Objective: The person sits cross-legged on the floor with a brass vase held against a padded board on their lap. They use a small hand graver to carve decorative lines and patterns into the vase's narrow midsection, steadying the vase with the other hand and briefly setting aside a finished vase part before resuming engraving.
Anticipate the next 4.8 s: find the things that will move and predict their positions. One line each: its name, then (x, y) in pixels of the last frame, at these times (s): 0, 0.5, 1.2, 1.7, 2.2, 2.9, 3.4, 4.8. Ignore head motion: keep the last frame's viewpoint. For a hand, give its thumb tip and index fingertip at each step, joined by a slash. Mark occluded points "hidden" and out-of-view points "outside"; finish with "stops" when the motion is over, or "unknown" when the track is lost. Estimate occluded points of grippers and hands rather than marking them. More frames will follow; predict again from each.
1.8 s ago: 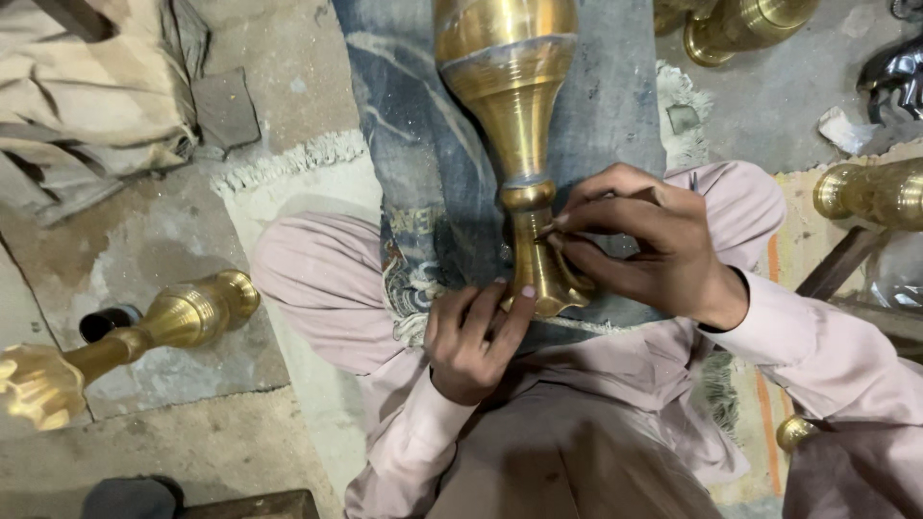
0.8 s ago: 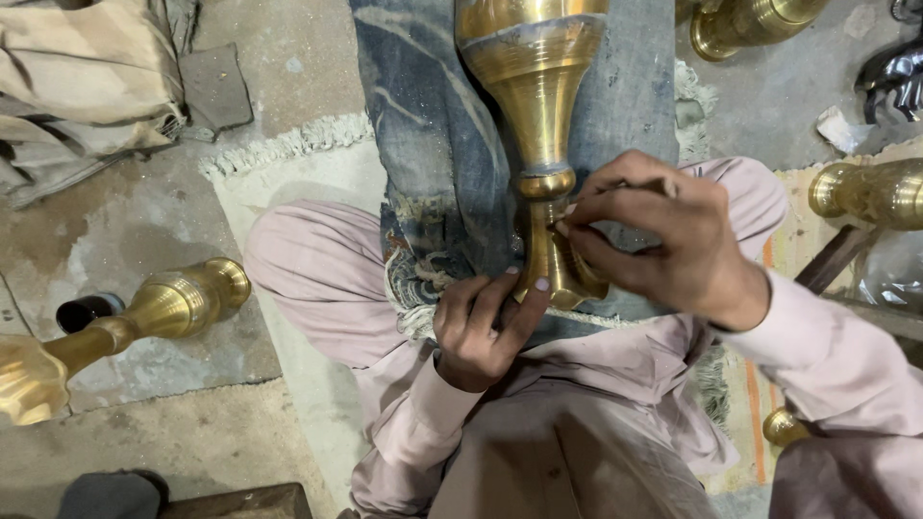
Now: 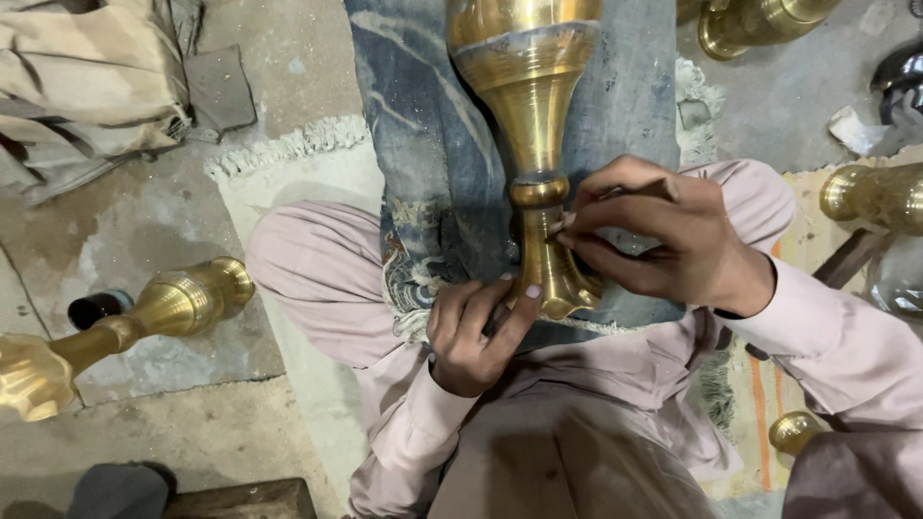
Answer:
brass vase with scalloped rim: (528, 69) (526, 71) (519, 71) (515, 65) (514, 66) (509, 67) (511, 67) (520, 62)
small hand graver: (606, 202) (603, 201) (606, 198) (619, 195) (605, 203) (619, 185) (623, 184) (610, 203)
left hand: (512, 303)/(535, 288) (507, 296)/(536, 286) (498, 301)/(532, 282) (502, 289)/(517, 276) stops
right hand: (573, 242)/(578, 217) (573, 246)/(567, 227) (581, 245)/(572, 225) (586, 243)/(584, 219) (581, 255)/(572, 232) (587, 242)/(586, 224) (591, 246)/(594, 227) (565, 238)/(569, 211)

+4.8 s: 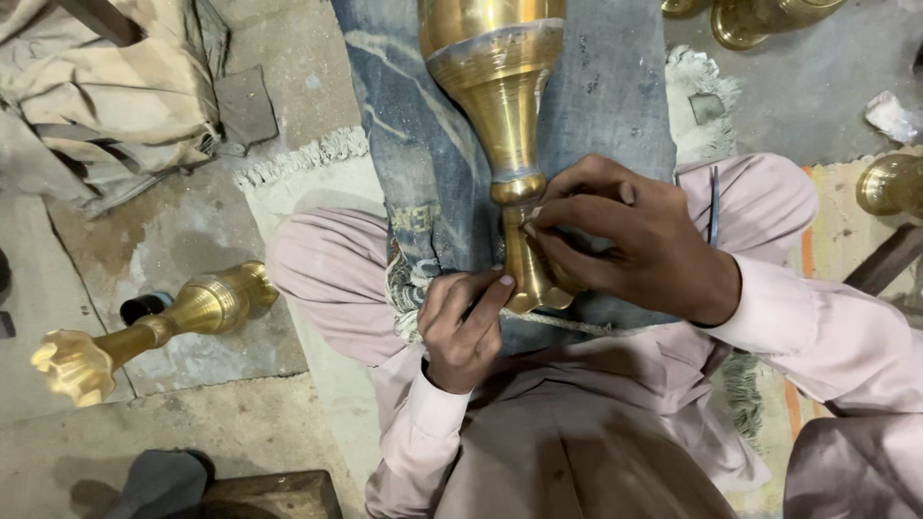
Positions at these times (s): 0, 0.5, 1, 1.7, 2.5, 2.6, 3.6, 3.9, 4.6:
brass vase with scalloped rim: (498, 69) (499, 71) (497, 70) (491, 74) (488, 76) (488, 74) (493, 67) (492, 85) (485, 83)
small hand graver: (581, 205) (577, 191) (580, 183) (581, 191) (585, 183) (585, 181) (657, 207) (644, 246) (605, 241)
left hand: (490, 291)/(507, 275) (489, 293)/(509, 276) (488, 294)/(507, 273) (488, 288)/(504, 276) (487, 289)/(504, 275) (487, 291)/(504, 275) (495, 302)/(523, 281) (504, 300)/(508, 282) (490, 307)/(526, 286)
right hand: (540, 240)/(539, 214) (539, 232)/(538, 213) (549, 234)/(543, 216) (555, 241)/(553, 221) (565, 240)/(560, 223) (565, 239)/(563, 221) (623, 236)/(634, 227) (630, 263)/(647, 246) (581, 252)/(606, 219)

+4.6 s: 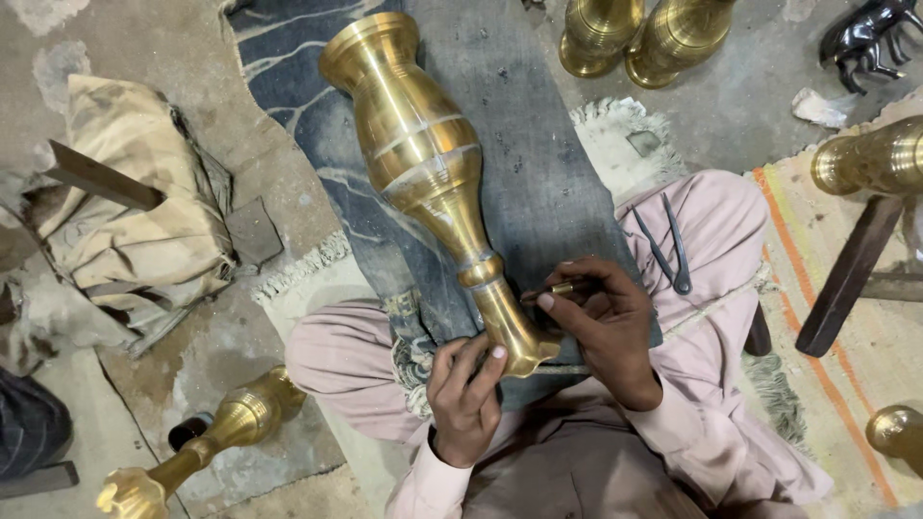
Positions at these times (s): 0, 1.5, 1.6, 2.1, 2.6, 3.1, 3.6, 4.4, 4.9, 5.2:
brass vase with scalloped rim: (431, 185) (431, 192) (432, 192) (432, 191) (432, 192) (436, 193) (440, 193) stops
small hand graver: (567, 288) (553, 291) (554, 291) (554, 294) (555, 308) (553, 302) (555, 306) (547, 321) (537, 331) (563, 316)
right hand: (549, 302)/(562, 269) (534, 293)/(543, 288) (534, 296)/(545, 290) (536, 299)/(546, 291) (537, 308)/(554, 302) (540, 307)/(557, 304) (541, 315)/(557, 310) (529, 330)/(545, 321) (518, 338)/(535, 332) (545, 322)/(556, 310)

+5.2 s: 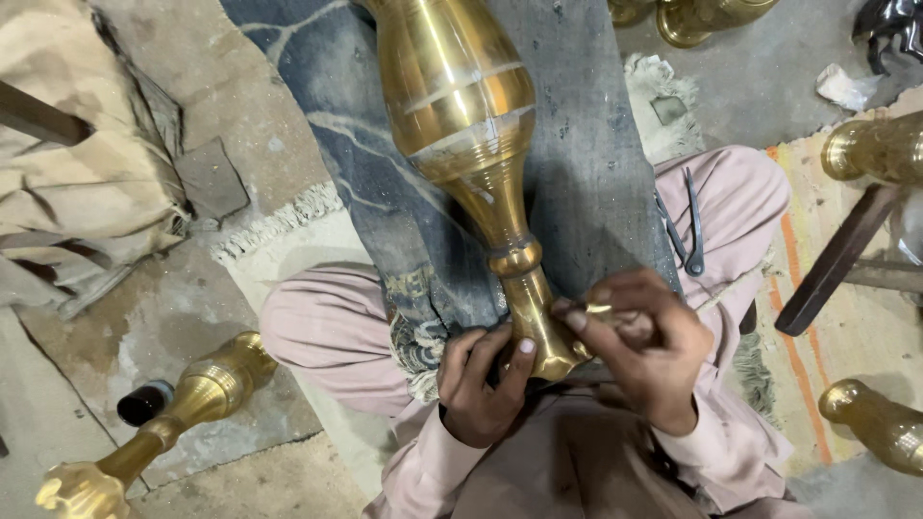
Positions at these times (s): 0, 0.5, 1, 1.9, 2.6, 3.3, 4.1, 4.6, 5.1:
brass vase with scalloped rim: (475, 156) (473, 155) (470, 154) (477, 153) (482, 153) (479, 149) (471, 144) (483, 162) (174, 496)
small hand graver: (600, 308) (587, 279) (586, 292) (587, 296) (576, 316) (618, 280) (777, 353) stops
left hand: (516, 352)/(530, 339) (511, 345)/(530, 337) (506, 349)/(530, 337) (515, 351)/(531, 339) (523, 352)/(530, 338) (518, 351)/(530, 339) (499, 340)/(500, 316) (506, 348)/(526, 306) outside
right hand: (578, 313)/(594, 302) (572, 290)/(592, 283) (573, 296)/(593, 292) (573, 299)/(597, 297) (560, 318)/(579, 312) (603, 297)/(625, 291) (756, 341)/(778, 327) (749, 359)/(769, 345) (747, 351)/(765, 339)

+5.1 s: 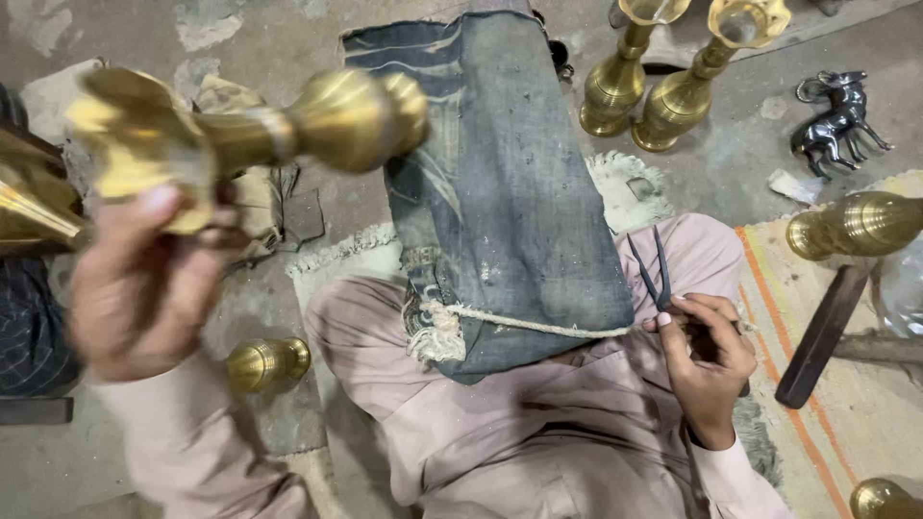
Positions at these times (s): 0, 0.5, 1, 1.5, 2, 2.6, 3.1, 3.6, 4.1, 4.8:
brass vase with scalloped rim: (303, 127) (276, 180) (295, 181) stops
brass vase with scalloped rim: (251, 369) (251, 369) (251, 369) (251, 369) (236, 367) (262, 321) (481, 198) (485, 204) (485, 208) (488, 216)
small hand graver: (687, 319) (669, 314) (662, 306) (656, 305) (653, 316) (650, 326) (680, 332) (645, 304) (588, 245) (532, 210)
left hand: (162, 208)/(171, 155) (225, 154)/(231, 131) (247, 142)/(262, 133) (126, 299)/(106, 276) (177, 368)/(161, 353) (245, 456)/(226, 445) (519, 329)/(509, 333) (519, 335)/(520, 332) (503, 346)/(507, 329) (513, 343)/(512, 333)
right hand: (665, 317)/(674, 300) (653, 312)/(658, 295) (647, 306)/(652, 287) (642, 304)/(648, 289) (639, 315)/(644, 298) (634, 323)/(643, 307) (663, 333)/(671, 316) (631, 303)/(637, 284) (577, 257)/(589, 227) (516, 221)/(526, 202)

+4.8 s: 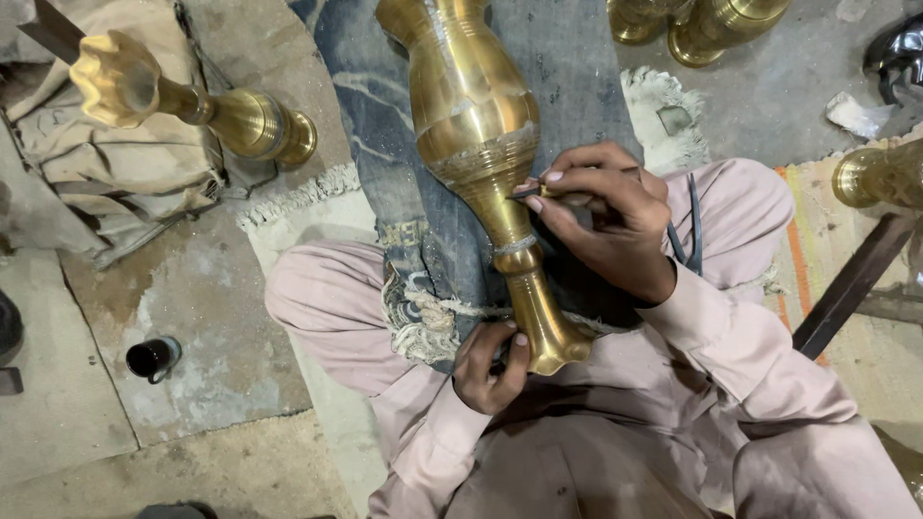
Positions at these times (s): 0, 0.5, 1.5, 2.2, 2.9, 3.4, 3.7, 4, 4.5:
right hand: (535, 199)/(553, 177) (530, 193)/(549, 178) (530, 193)/(543, 182) (529, 195)/(542, 181) (531, 195)/(544, 181) (532, 201)/(542, 190) (533, 203)/(542, 190) (537, 206)/(546, 194) (542, 214)/(549, 206)

